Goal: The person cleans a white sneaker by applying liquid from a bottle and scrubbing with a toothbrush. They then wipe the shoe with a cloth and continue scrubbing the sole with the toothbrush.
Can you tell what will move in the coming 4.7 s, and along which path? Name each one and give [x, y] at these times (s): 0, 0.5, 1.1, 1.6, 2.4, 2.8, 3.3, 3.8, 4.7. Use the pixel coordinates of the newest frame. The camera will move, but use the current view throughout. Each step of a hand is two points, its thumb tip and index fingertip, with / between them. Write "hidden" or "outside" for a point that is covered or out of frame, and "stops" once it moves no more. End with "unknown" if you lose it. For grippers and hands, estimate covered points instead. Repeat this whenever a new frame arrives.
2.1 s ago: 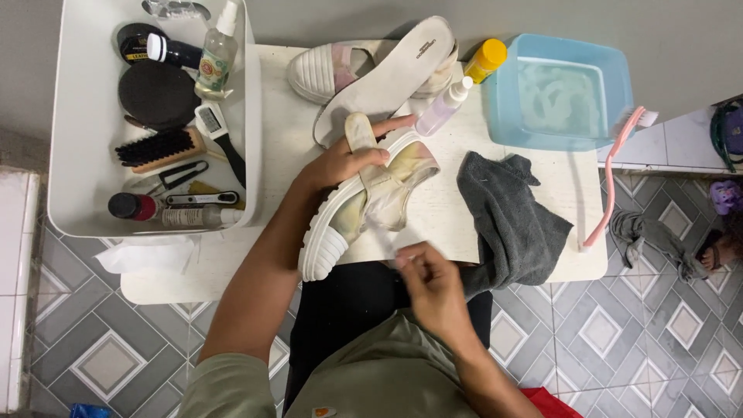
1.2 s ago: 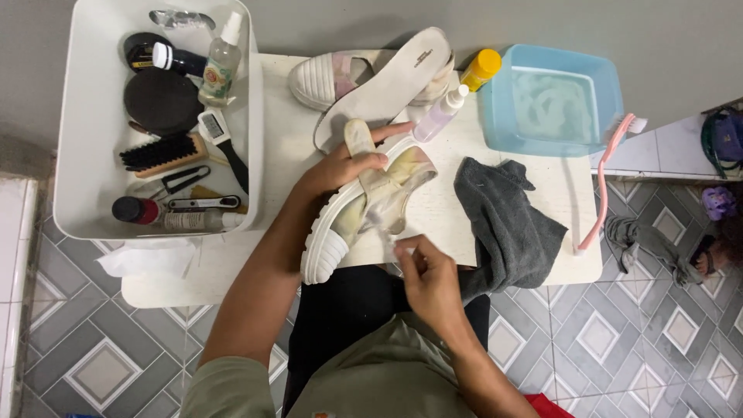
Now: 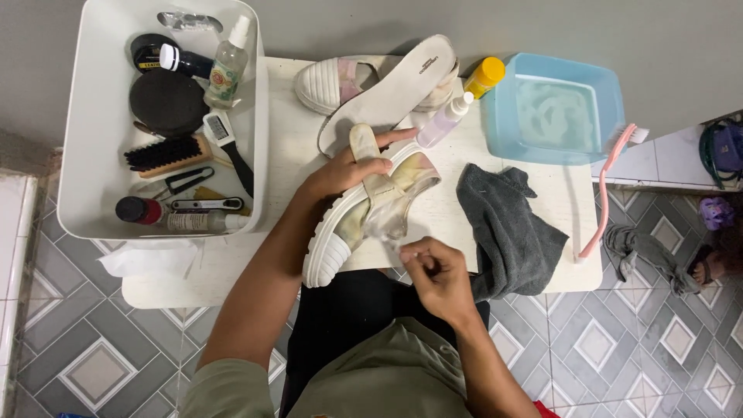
clear-handled toothbrush: [401, 250] [401, 252] [393, 256] [431, 237] [436, 216] [418, 240] [425, 242] [424, 240] [421, 232]
right hand: [404, 257]/[399, 254] [412, 264]/[403, 262] [400, 264]/[394, 259] [428, 233]/[423, 232] [442, 229]/[436, 228] [426, 252]/[417, 255] [434, 253]/[425, 254] [432, 251]/[422, 251] [423, 243]/[414, 244]

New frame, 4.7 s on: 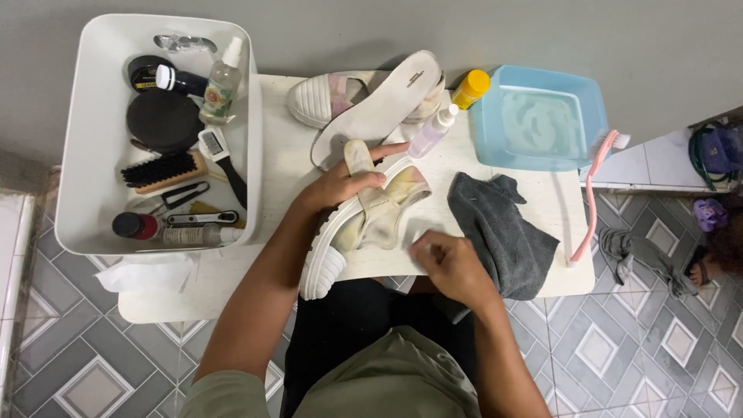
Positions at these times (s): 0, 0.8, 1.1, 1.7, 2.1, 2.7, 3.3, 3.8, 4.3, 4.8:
clear-handled toothbrush: [413, 240] [423, 223] [418, 225] [395, 240] [419, 231] [490, 212] [484, 137] stops
dark gray cloth: [503, 237] [503, 237] [503, 237] [503, 237] [503, 237] [503, 237] [503, 237] [486, 244] [416, 246] [419, 249]
right hand: [415, 251]/[407, 252] [426, 230]/[423, 230] [424, 227]/[421, 230] [400, 251]/[395, 250] [422, 239]/[419, 238] [499, 221]/[489, 211] [439, 170]/[468, 131] [484, 210]/[492, 197] [409, 198]/[409, 191] [390, 241]/[389, 235]

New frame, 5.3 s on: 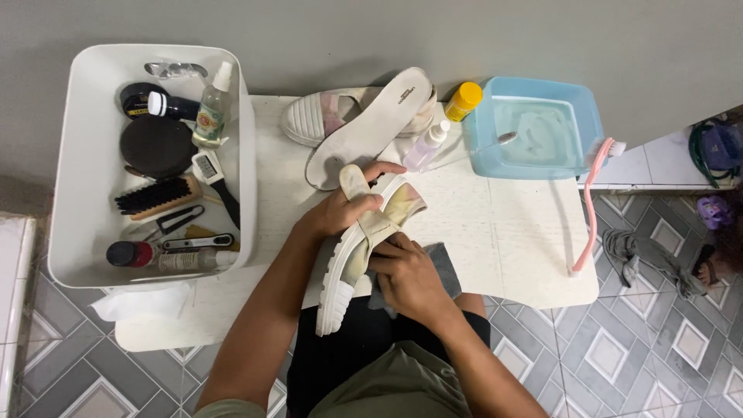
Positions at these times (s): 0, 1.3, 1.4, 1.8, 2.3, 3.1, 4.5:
dark gray cloth: [416, 275] [419, 267] [420, 268] [424, 284] [423, 266] [421, 290] [430, 271]
right hand: [377, 269]/[366, 272] [435, 247]/[435, 214] [403, 244]/[405, 217] [407, 287]/[384, 291] [404, 259]/[390, 229] [402, 289]/[378, 268] [394, 261]/[387, 242]

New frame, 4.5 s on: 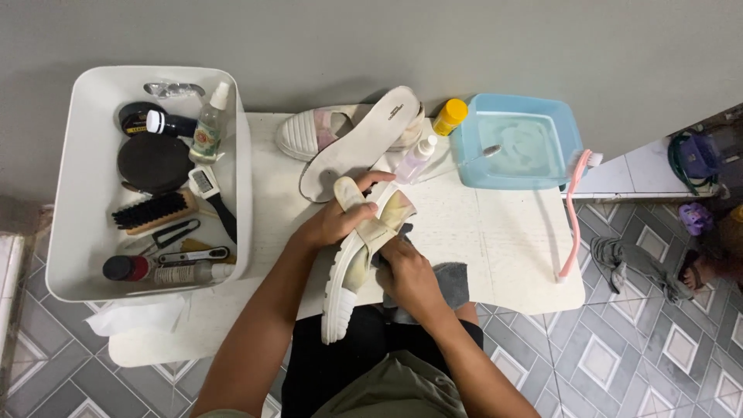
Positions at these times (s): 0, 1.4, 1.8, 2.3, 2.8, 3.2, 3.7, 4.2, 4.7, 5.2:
white chunky-soled sneaker with pastel straps: [361, 257] [359, 256] [365, 256] [361, 257] [361, 258] [362, 260] [370, 267] [374, 289] [343, 247] [334, 226]
dark gray cloth: [423, 280] [508, 259] [491, 269] [496, 267] stops
left hand: [373, 207]/[394, 177] [368, 206]/[388, 178] [374, 207]/[393, 179] [369, 206]/[387, 175] [374, 208]/[391, 178] [370, 219]/[341, 169] [328, 274]/[366, 232] [389, 352]/[372, 258] [380, 288]/[353, 208] [339, 240]/[322, 170]
right hand: [388, 271]/[380, 253] [586, 306]/[598, 305] [577, 334]/[589, 339] [466, 263]/[480, 249] [402, 230]/[420, 218] [413, 217]/[415, 215] [420, 228]/[421, 207] [416, 236]/[397, 223] [399, 232]/[382, 221] [435, 175]/[443, 147]

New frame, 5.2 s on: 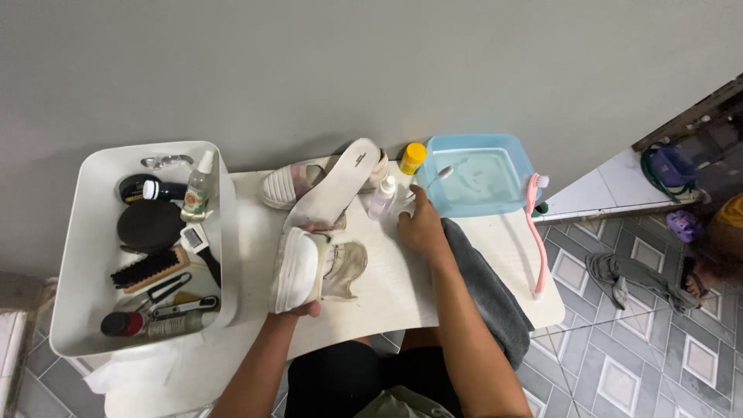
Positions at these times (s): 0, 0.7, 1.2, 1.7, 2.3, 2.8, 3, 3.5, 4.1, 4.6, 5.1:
white chunky-soled sneaker with pastel straps: [313, 268] [315, 265] [316, 268] [316, 271] [319, 284] [332, 285] [324, 283] [330, 287] [316, 282] [311, 281] [321, 284]
clear-handled toothbrush: [425, 188] [471, 176] [468, 183] [486, 203] [380, 265] [371, 286] [382, 270] [375, 299] [368, 323] [380, 298] [368, 291]
left hand: [319, 281]/[299, 218] [296, 295]/[284, 228] [334, 301]/[319, 220] [322, 316]/[310, 230] [339, 301]/[332, 239] [341, 280]/[339, 244] [344, 274]/[338, 241] [339, 280]/[331, 247] [319, 330]/[320, 240] [319, 328]/[319, 240] [327, 329]/[324, 241]
right hand: [405, 212]/[411, 187] [480, 178]/[479, 178] [481, 183]/[477, 186] [491, 214]/[492, 210] [392, 276]/[387, 272] [379, 294]/[374, 292] [387, 280]/[386, 278] [383, 312]/[380, 308] [372, 323]/[370, 324] [386, 309]/[379, 304] [376, 299]/[370, 297]

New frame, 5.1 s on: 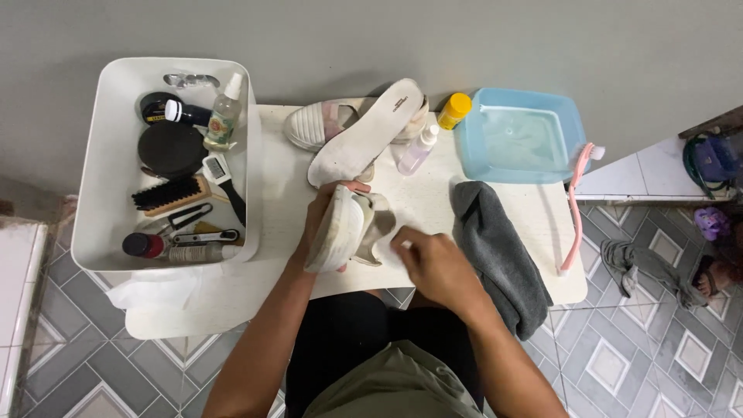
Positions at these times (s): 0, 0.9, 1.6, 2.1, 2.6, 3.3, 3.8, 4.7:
white chunky-soled sneaker with pastel straps: [346, 228] [344, 227] [345, 230] [343, 230] [340, 225] [352, 243] [349, 239] [346, 217]
clear-handled toothbrush: [391, 242] [385, 242] [383, 258] [396, 240] [383, 261] [396, 247] [393, 254] [402, 216]
left hand: [349, 273]/[352, 184] [355, 271]/[354, 183] [361, 208]/[359, 183] [357, 202]/[358, 184] [362, 203]/[361, 188] [361, 230]/[361, 196] [360, 226]/[360, 192] [344, 267]/[351, 173]
right hand: [398, 251]/[392, 248] [391, 248]/[388, 243] [394, 260]/[388, 265] [406, 242]/[402, 249] [392, 271]/[388, 271] [402, 252]/[398, 254] [401, 259]/[399, 256] [412, 227]/[414, 225]

